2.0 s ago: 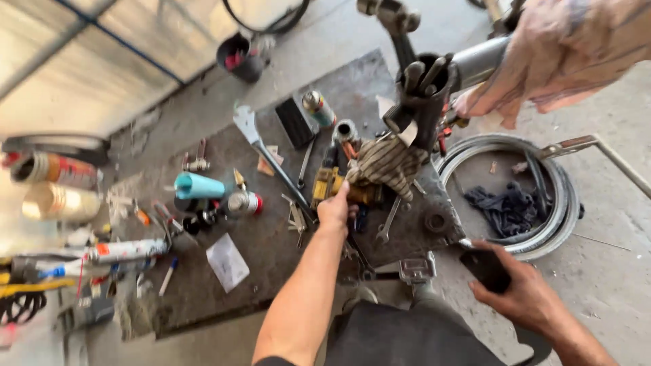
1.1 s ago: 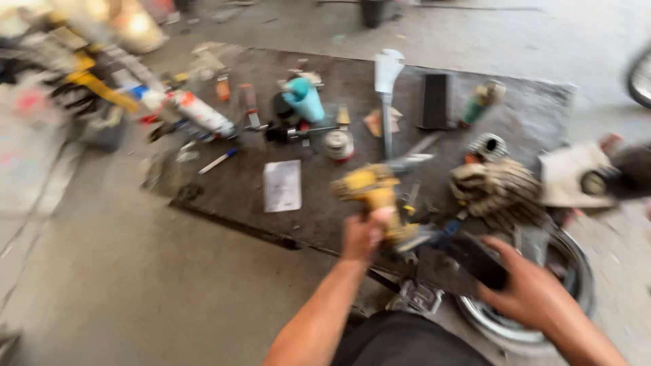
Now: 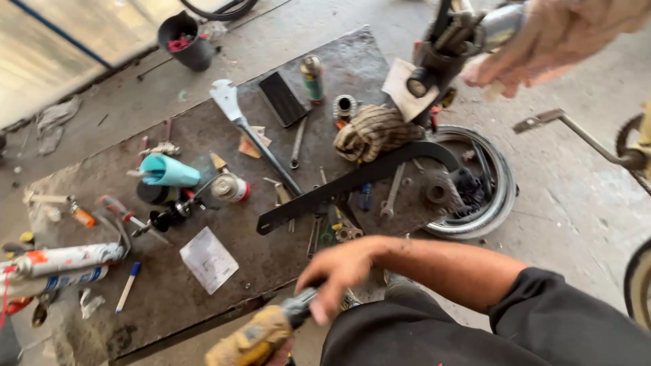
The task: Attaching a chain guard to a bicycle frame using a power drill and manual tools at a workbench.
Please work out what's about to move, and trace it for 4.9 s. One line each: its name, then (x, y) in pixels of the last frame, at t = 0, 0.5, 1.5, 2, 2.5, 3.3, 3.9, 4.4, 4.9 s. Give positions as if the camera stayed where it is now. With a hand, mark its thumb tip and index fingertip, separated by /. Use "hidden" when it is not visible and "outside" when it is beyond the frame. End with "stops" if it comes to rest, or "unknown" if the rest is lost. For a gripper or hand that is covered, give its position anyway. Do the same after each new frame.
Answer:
yellow cordless drill: (256, 338) (302, 265) (287, 299) (279, 306) (251, 307) (206, 309) (199, 268) stops
gold step drill bit: (218, 162) (218, 162) (218, 162) (218, 162) (218, 162) (218, 162) (210, 160) (257, 318) (341, 341)
striped dirty work glove: (374, 133) (374, 133) (361, 133) (354, 152) stops
left hand: (292, 331)/(271, 318) (339, 280)/(325, 277) (316, 303)/(312, 322) (314, 302)/(291, 311) unknown
right hand: (317, 310)/(310, 301) (352, 250)/(350, 243) (369, 134)/(366, 127) (317, 191)/(311, 187) (398, 145)/(382, 126) (221, 166)/(236, 161) (213, 163)/(212, 167) (257, 327)/(263, 324) (350, 348)/(341, 337)

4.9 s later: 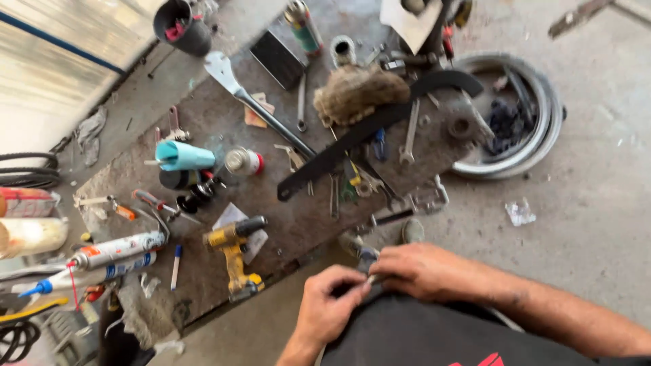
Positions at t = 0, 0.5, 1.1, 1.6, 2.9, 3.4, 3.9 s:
yellow cordless drill: (228, 237) (228, 237) (228, 237) (228, 237) (227, 236) (237, 255) (215, 280)
gold step drill bit: (370, 281) (429, 246) (412, 251) (418, 261) (407, 256) (263, 269) hidden
left hand: (369, 286)/(366, 283) (333, 216)/(318, 207) (375, 270)/(366, 288) (376, 284)/(367, 302) (252, 254)/(231, 247) (256, 291)/(249, 282) (227, 321)/(226, 301)
right hand: (380, 287)/(371, 278) (420, 259)/(412, 256) (403, 265)/(406, 267) (414, 274)/(413, 273) (408, 266)/(398, 257) (270, 270)/(263, 258) (208, 306)/(214, 300)

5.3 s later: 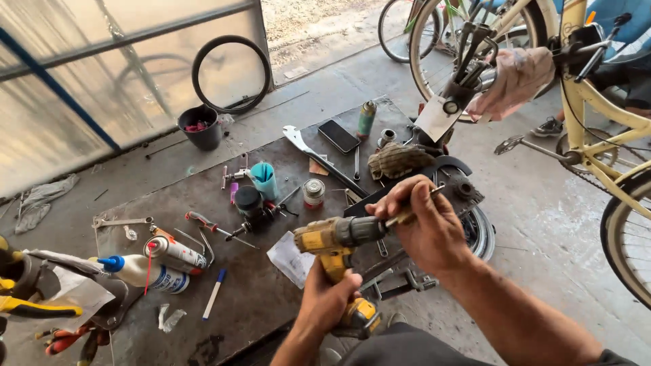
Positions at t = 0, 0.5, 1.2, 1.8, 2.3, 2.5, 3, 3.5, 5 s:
yellow cordless drill: (328, 238) (328, 238) (356, 307) (396, 296) (386, 257) (366, 303) outside outside outside
black chain guard: (407, 183) (407, 183) (407, 183) (407, 183) (407, 183) (411, 186) (401, 199) (329, 348) outside
gold step drill bit: (409, 209) (387, 199) (368, 212) (400, 226) (366, 212) (335, 268) (306, 324) outside outside
left hand: (357, 276)/(346, 268) (364, 266)/(361, 266) (371, 296)/(356, 290) (377, 287)/(378, 264) (362, 277)/(358, 259) (361, 319)/(350, 314) outside outside outside
right hand: (422, 190)/(398, 202) (368, 242)/(346, 177) (345, 239)/(315, 224) (377, 234)/(371, 243) (367, 219)/(364, 220) (402, 204)/(390, 188) (410, 208)/(397, 197) (336, 357)/(329, 338) outside

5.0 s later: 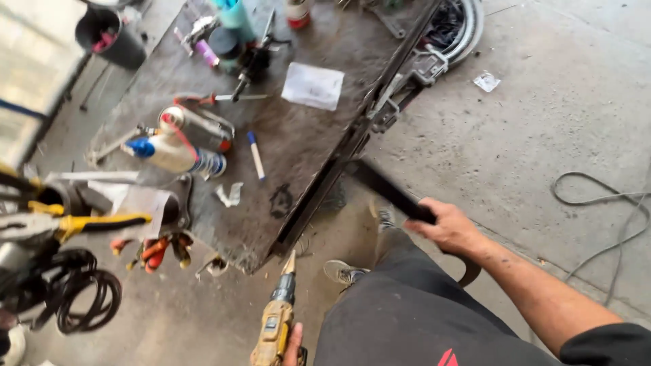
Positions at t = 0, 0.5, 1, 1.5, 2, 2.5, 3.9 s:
yellow cordless drill: (275, 327) (330, 216) (383, 109) outside outside outside outside
black chain guard: (422, 213) (554, 97) (512, 13) outside outside outside outside
gold step drill bit: (290, 263) (350, 170) (408, 78) outside outside outside outside
right hand: (407, 224)/(414, 219) (550, 88)/(538, 99) outside/(497, 3) outside outside outside outside

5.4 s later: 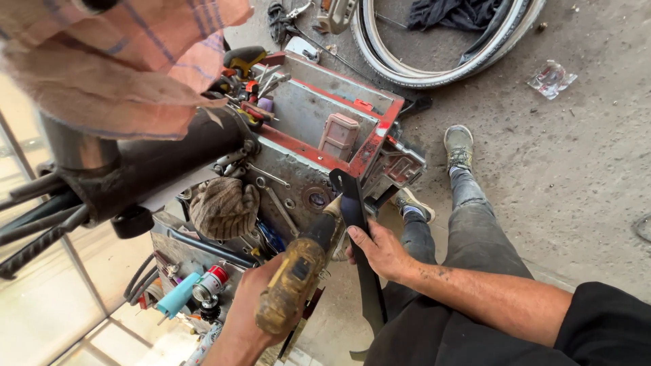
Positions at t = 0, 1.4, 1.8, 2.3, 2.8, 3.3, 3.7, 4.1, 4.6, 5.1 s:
yellow cordless drill: (295, 280) (295, 274) (293, 274) (292, 269) (282, 267) (277, 236) (280, 243) (278, 233) (276, 231) (283, 258)
black chain guard: (364, 259) (362, 256) (360, 255) (361, 254) (363, 257) (362, 255) (362, 255) (357, 245) (356, 242) (355, 239)
gold step drill bit: (334, 207) (336, 202) (336, 201) (337, 199) (334, 201) (329, 193) (331, 194) (332, 186) (332, 180) (332, 186)
left hand: (300, 291)/(301, 280) (299, 281)/(298, 271) (302, 272)/(296, 270) (292, 272)/(285, 272) (285, 278)/(288, 272) (295, 261)/(289, 252) (295, 255)/(292, 247) (302, 248)/(289, 250) (302, 245)/(289, 240) (282, 268)/(288, 258)
right hand: (351, 228)/(349, 232) (350, 230)/(350, 242) (347, 231)/(348, 242) (346, 230)/(348, 237) (348, 231)/(347, 228) (343, 216)/(345, 228) (340, 218)/(344, 218) (339, 214)/(341, 212) (337, 215)/(341, 215) (339, 217)/(342, 218)

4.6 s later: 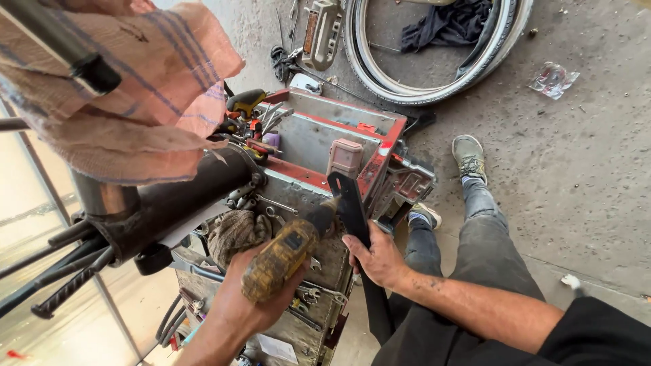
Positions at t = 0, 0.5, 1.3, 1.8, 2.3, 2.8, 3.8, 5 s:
yellow cordless drill: (283, 256) (294, 283) (287, 262) (290, 255) (298, 252) (297, 247) (282, 244) (289, 254)
left hand: (308, 268)/(297, 264) (293, 293)/(299, 282) (300, 276)/(295, 270) (281, 279)/(293, 260) (291, 275)/(288, 257) (285, 265)/(286, 257) (302, 261)/(298, 251) (300, 268)/(303, 240)

